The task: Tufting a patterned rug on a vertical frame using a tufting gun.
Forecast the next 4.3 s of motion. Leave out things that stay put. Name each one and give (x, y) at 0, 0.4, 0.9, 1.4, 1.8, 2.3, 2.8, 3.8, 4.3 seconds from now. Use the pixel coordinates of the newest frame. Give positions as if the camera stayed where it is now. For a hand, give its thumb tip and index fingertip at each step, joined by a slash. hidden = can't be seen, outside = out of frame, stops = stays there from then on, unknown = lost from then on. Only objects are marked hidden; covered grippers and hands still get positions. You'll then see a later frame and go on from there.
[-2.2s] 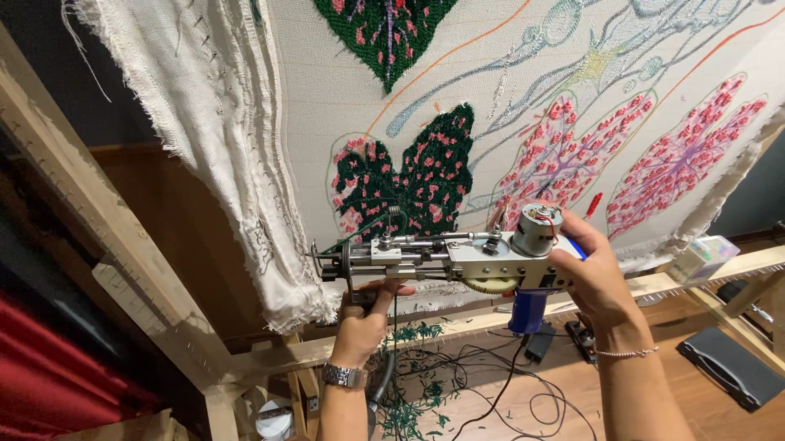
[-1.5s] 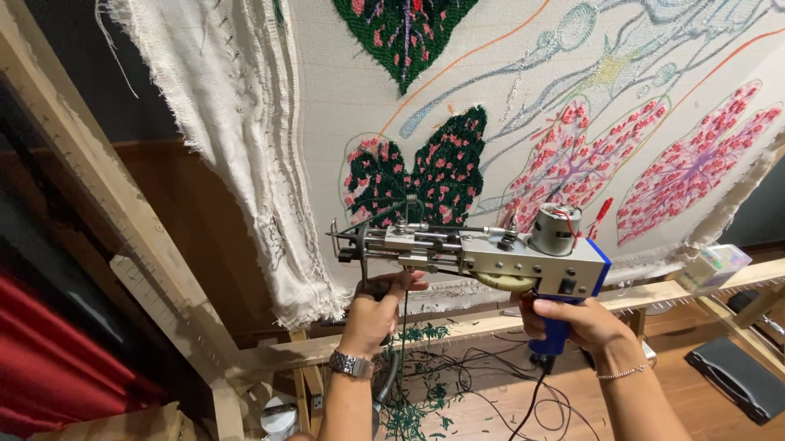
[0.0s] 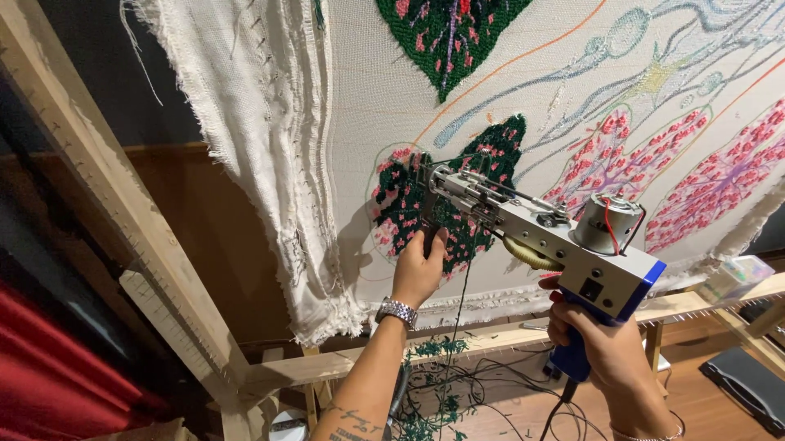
silver and blue tufting gun: (552, 245) (547, 242) (521, 234) (497, 243) (487, 251) (483, 257) (487, 254) (497, 240) (523, 235)
left hand: (440, 236)/(443, 236) (441, 228)/(439, 243) (429, 218)/(426, 234) (419, 216)/(412, 231) (406, 208)/(387, 225) (401, 211)/(383, 224) (400, 208)/(379, 222) (400, 191)/(377, 208) (425, 216)/(410, 222)
right hand: (556, 303)/(546, 285) (550, 303)/(546, 285) (517, 291)/(514, 274) (492, 305)/(489, 289) (482, 309)/(478, 297) (481, 313)/(477, 301) (484, 312)/(481, 300) (491, 297)/(489, 285) (526, 303)/(524, 284)

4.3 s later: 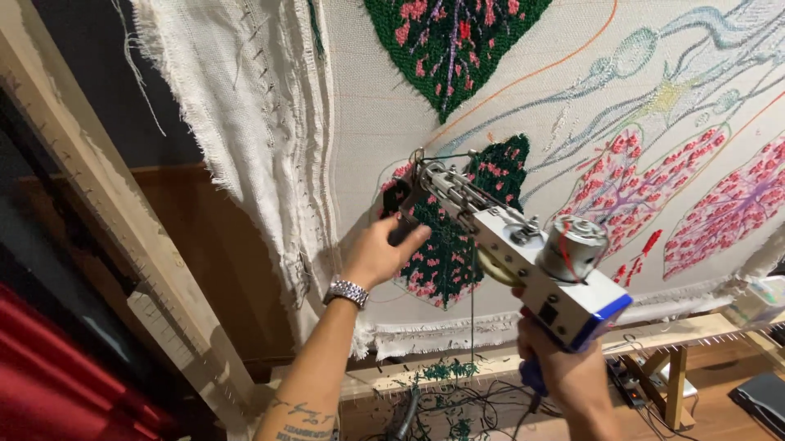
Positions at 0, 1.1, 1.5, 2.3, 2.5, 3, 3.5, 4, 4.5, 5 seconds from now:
silver and blue tufting gun: (521, 251) (590, 290) (635, 296) (620, 292) (605, 290) (573, 281) (569, 271) (554, 259) (520, 259) (525, 265)
dark green yarn strand: (472, 318) (502, 334) (510, 333) (522, 326) (522, 326) (482, 323) (469, 323) (468, 324) (461, 321) (457, 324)
left hand: (423, 231)/(409, 237) (490, 285)/(500, 280) (515, 286)/(508, 282) (426, 180)/(422, 176) (411, 181)/(410, 182) (473, 267)/(480, 257) (483, 278)/(478, 280) (483, 269)/(476, 268) (470, 248)/(467, 249) (473, 255)/(468, 252)
right hand: (524, 321)/(522, 301) (602, 366)/(597, 335) (641, 380)/(622, 343) (618, 377)/(599, 335) (609, 375)/(592, 335) (585, 358)/(565, 320) (579, 346)/(559, 308) (563, 327)/(550, 294) (520, 326)/(518, 307) (527, 339)/(524, 315)

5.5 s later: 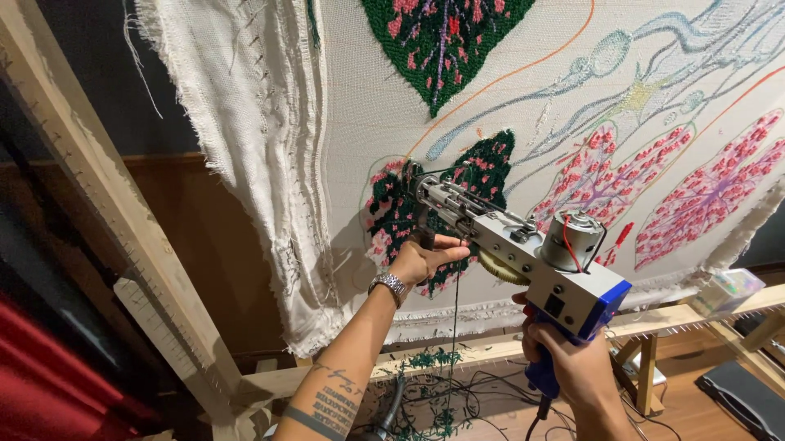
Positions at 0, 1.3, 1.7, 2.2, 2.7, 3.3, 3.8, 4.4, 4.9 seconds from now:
silver and blue tufting gun: (525, 257) (492, 232) (501, 237) (551, 258) (555, 262) (532, 249) (504, 245) (521, 252) (499, 245)
dark green yarn strand: (455, 309) (443, 296) (442, 297) (455, 305) (465, 309) (451, 302) (440, 301) (456, 305) (445, 303)
left hand: (466, 250)/(464, 245) (447, 225)/(443, 223) (447, 226)/(449, 223) (472, 253)/(474, 255) (477, 269)/(479, 261) (463, 248)/(465, 244) (452, 236)/(451, 236) (459, 244)/(461, 243) (451, 234)/(447, 237)
right hand: (532, 326)/(530, 305) (494, 297)/(489, 281) (504, 300)/(502, 277) (557, 327)/(550, 293) (564, 330)/(555, 299) (539, 311)/(530, 288) (505, 309)/(503, 295) (525, 315)/(519, 300) (500, 308)/(498, 293)

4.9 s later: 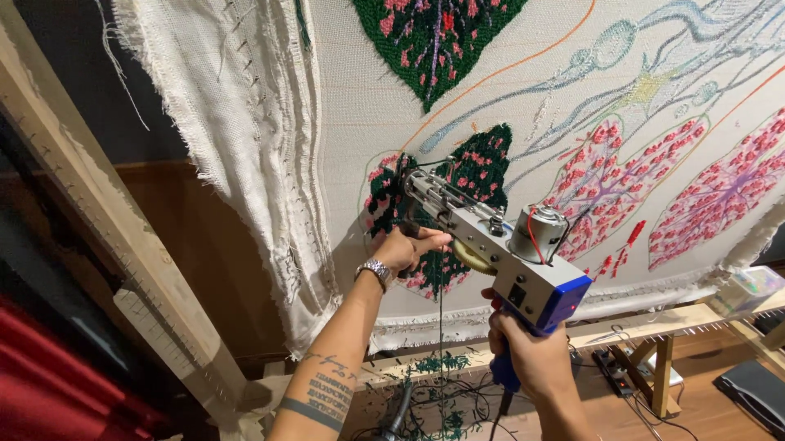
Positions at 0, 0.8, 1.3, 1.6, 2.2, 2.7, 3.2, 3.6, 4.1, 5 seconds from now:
silver and blue tufting gun: (497, 249) (505, 248) (554, 268) (584, 278) (595, 292) (601, 301) (581, 265) (586, 271) (584, 263) (585, 271)
dark green yarn strand: (442, 309) (458, 310) (469, 312) (485, 315) (508, 316) (508, 316) (470, 326) (462, 332) (475, 330) (473, 338)
left hand: (448, 237)/(445, 240) (445, 233)/(448, 228) (469, 261)/(479, 255) (491, 268)/(487, 269) (428, 203)/(438, 200) (445, 245)/(463, 233) (479, 273)/(490, 278) (481, 302)/(477, 306) (490, 278)/(494, 282) (479, 286)/(490, 287)
right hand: (497, 314)/(495, 299) (503, 310)/(496, 290) (559, 342)/(548, 309) (590, 362)/(569, 325) (601, 375)/(573, 338) (608, 381)/(572, 340) (623, 339)/(578, 312) (631, 345)/(584, 317) (627, 332)/(587, 316) (640, 322)/(592, 320)

